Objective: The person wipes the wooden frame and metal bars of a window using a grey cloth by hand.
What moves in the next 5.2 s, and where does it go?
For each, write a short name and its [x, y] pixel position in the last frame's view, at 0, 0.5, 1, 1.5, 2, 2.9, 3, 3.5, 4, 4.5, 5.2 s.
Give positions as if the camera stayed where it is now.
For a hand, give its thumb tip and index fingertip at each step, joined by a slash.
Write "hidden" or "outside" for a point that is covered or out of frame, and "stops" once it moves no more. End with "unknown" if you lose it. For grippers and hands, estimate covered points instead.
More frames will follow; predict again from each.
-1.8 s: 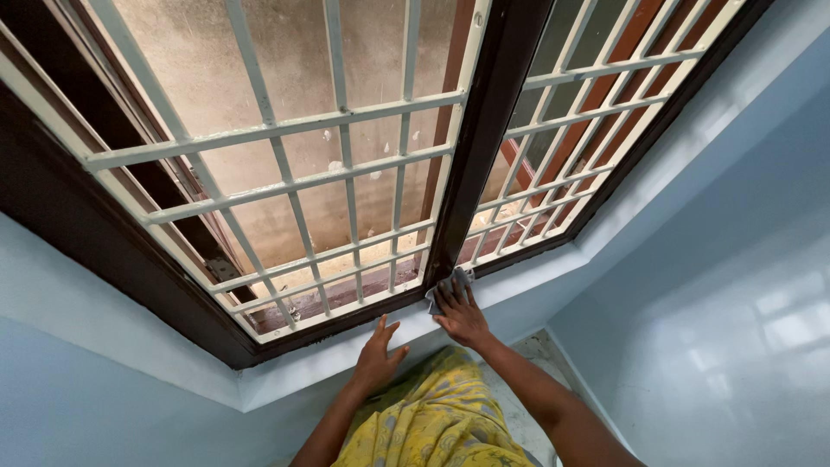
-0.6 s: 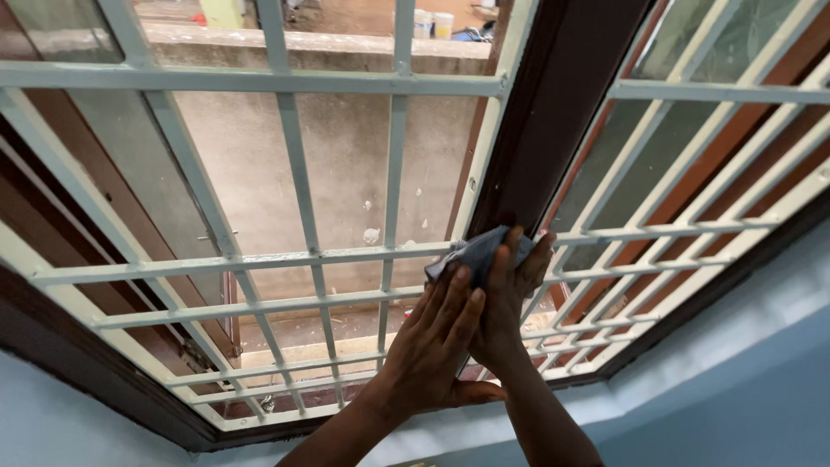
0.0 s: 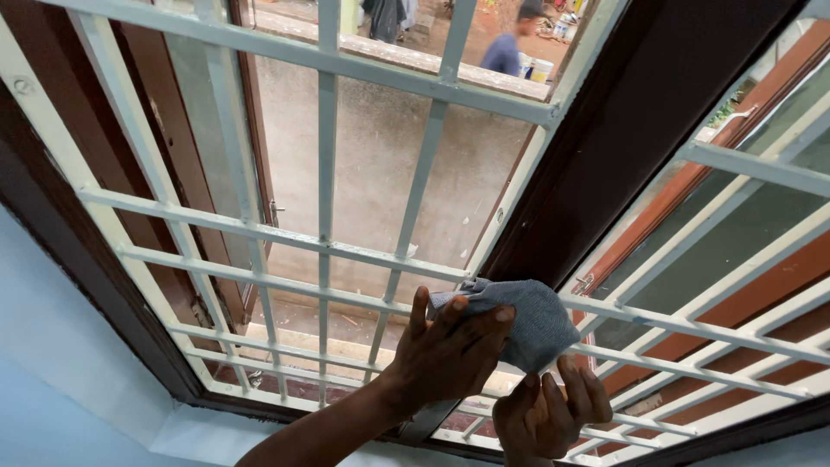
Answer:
grey cloth: [521, 322] [512, 309] [484, 302] [229, 274] [113, 256] [419, 325] [376, 322] [120, 289] [315, 309] [396, 329] [147, 311]
left hand: [504, 344]/[511, 312] [491, 350]/[511, 318] [435, 317]/[451, 293] [175, 312]/[182, 273] [100, 287]/[83, 255] [378, 361]/[390, 327] [338, 357]/[350, 326] [89, 319]/[95, 288] [289, 315]/[295, 290] [369, 346]/[382, 320] [130, 340]/[131, 311]
right hand: [534, 373]/[546, 374] [497, 361]/[520, 324] [460, 334]/[491, 305] [255, 315]/[232, 280] [122, 293]/[94, 264] [427, 366]/[416, 339] [385, 353]/[375, 335] [130, 331]/[96, 298] [335, 321]/[316, 304] [417, 347]/[416, 337] [174, 332]/[153, 321]

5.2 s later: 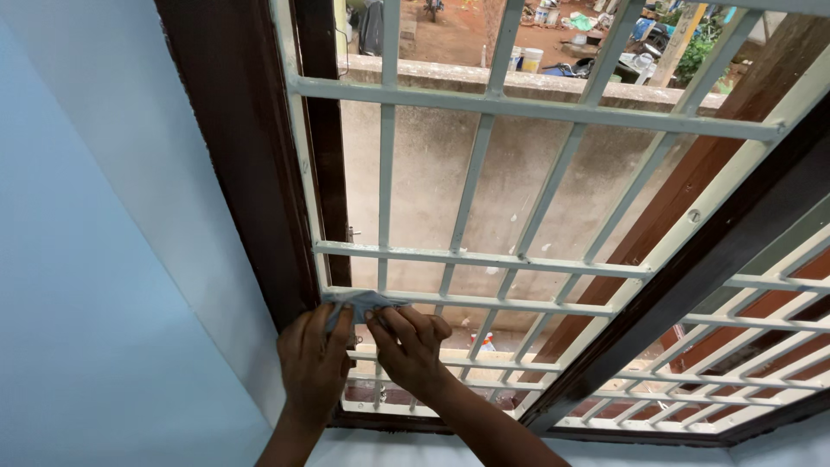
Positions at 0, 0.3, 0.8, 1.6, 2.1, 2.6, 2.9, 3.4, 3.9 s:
grey cloth: [359, 305] [385, 324] [434, 316] [496, 310] [472, 354] [543, 313] [535, 345] [614, 339] [530, 356]
left hand: [344, 332]/[349, 306] [376, 343]/[382, 331] [421, 327]/[429, 307] [477, 341]/[486, 317] [471, 377]/[476, 364] [542, 344]/[547, 321] [534, 373]/[536, 356] [584, 360]/[594, 338] [514, 378]/[520, 349]
right hand: [384, 321]/[372, 313] [405, 344]/[395, 339] [457, 328]/[454, 315] [515, 334]/[513, 326] [496, 383]/[492, 369] [554, 332]/[560, 324] [545, 378]/[549, 366] [610, 375]/[607, 350] [535, 374]/[537, 354]

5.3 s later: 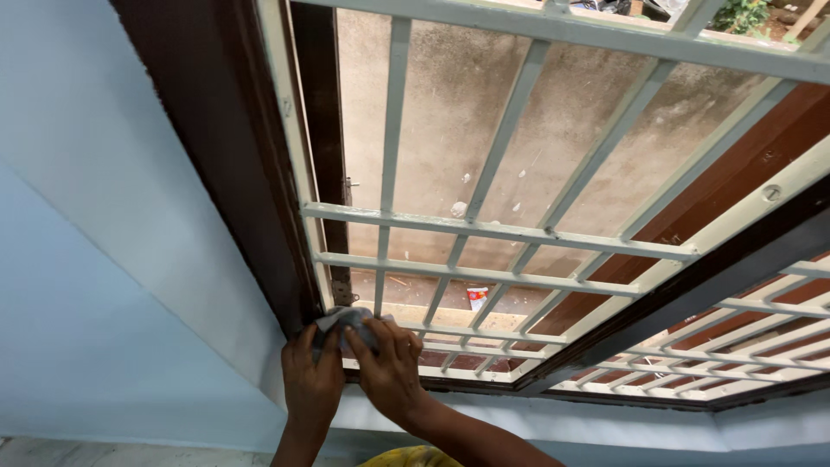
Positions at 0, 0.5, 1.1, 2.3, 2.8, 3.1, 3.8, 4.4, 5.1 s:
grey cloth: [344, 326] [530, 335] [515, 346] [413, 346] [367, 347] [356, 364] [341, 354] [383, 348] [518, 358]
left hand: [338, 350]/[331, 331] [505, 349]/[513, 325] [497, 357]/[504, 337] [405, 356]/[404, 340] [358, 352]/[354, 345] [350, 381]/[347, 367] [344, 384]/[342, 371] [373, 375]/[375, 355] [503, 377]/[507, 361]
right hand: [367, 355]/[352, 331] [539, 353]/[534, 335] [518, 353]/[525, 339] [421, 357]/[421, 340] [379, 370]/[374, 343] [368, 396]/[357, 371] [362, 375]/[351, 368] [401, 372]/[394, 360] [525, 373]/[535, 364]

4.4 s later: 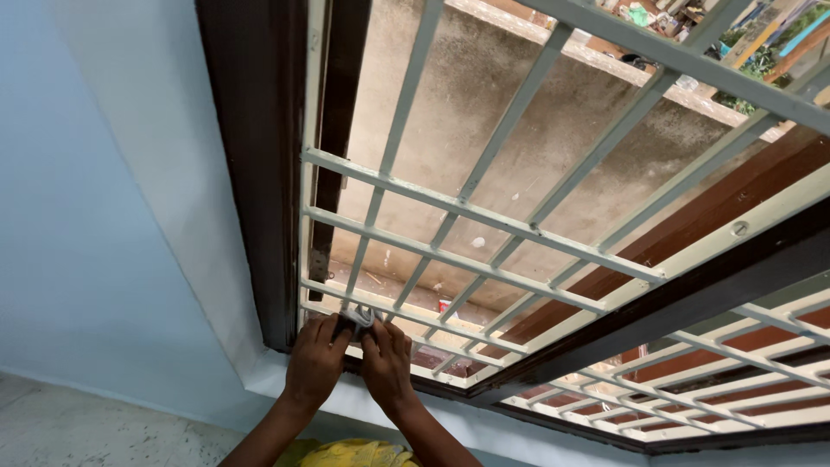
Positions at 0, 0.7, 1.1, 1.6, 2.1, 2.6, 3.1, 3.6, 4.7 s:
grey cloth: [357, 319] [481, 353] [490, 356] [523, 367] [482, 354] [361, 342] [368, 342] [337, 326] [297, 338]
left hand: [342, 342]/[348, 323] [464, 367]/[471, 353] [475, 379]/[482, 363] [497, 375]/[499, 360] [460, 367]/[465, 353] [345, 353]/[347, 342] [358, 356]/[366, 349] [335, 342]/[327, 325] [289, 334]/[287, 327]
right hand: [368, 346]/[365, 332] [485, 369]/[496, 361] [495, 382]/[498, 372] [521, 385]/[526, 364] [471, 368]/[486, 353] [367, 350]/[369, 343] [373, 359]/[376, 340] [339, 353]/[339, 331] [295, 362]/[304, 333]

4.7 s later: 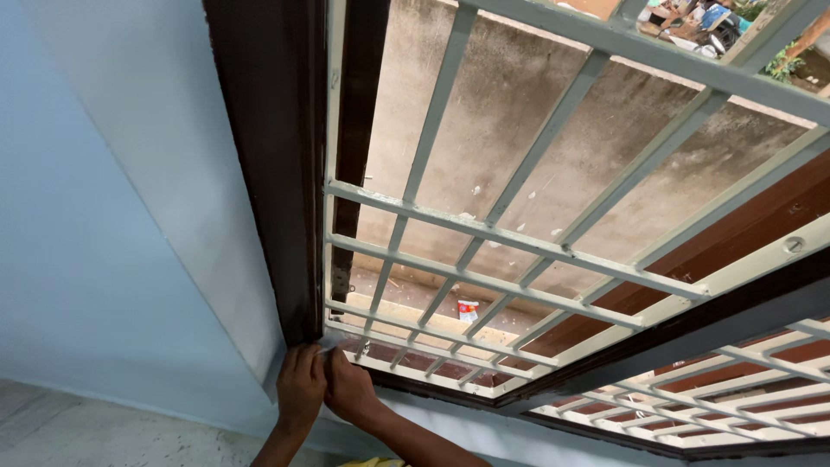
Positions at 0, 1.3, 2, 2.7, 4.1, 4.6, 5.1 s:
grey cloth: [324, 355] [447, 381] [448, 363] [484, 376] [527, 410] [541, 398] [603, 364]
left hand: [316, 353]/[314, 346] [435, 389]/[434, 380] [444, 363]/[443, 353] [479, 378]/[483, 362] [512, 413]/[522, 402] [527, 398]/[537, 389] [524, 398]/[534, 387]
right hand: [324, 379]/[331, 349] [452, 405]/[458, 373] [446, 382]/[448, 355] [477, 394]/[494, 363] [528, 439]/[540, 419] [501, 422]/[526, 406] [567, 376]/[635, 367]

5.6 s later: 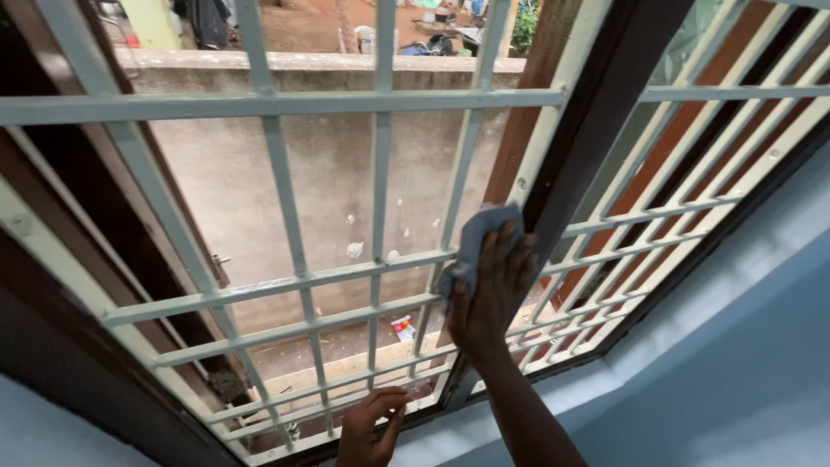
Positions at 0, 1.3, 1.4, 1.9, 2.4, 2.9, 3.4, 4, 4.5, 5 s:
grey cloth: [480, 246] [180, 466] outside outside [404, 425] [461, 403] [481, 298] [507, 265] [646, 233] [740, 204]
left hand: [400, 408]/[405, 401] outside outside outside [426, 464]/[398, 431] [486, 448]/[465, 406] [486, 361]/[484, 322] [523, 323]/[501, 289] [641, 285]/[642, 245] [727, 250]/[772, 223]
right hand: [461, 277]/[495, 230] outside outside outside [422, 457]/[399, 431] [470, 413]/[461, 401] [469, 319]/[468, 294] [518, 290]/[526, 247] [665, 259]/[684, 224] [722, 280]/[785, 261]

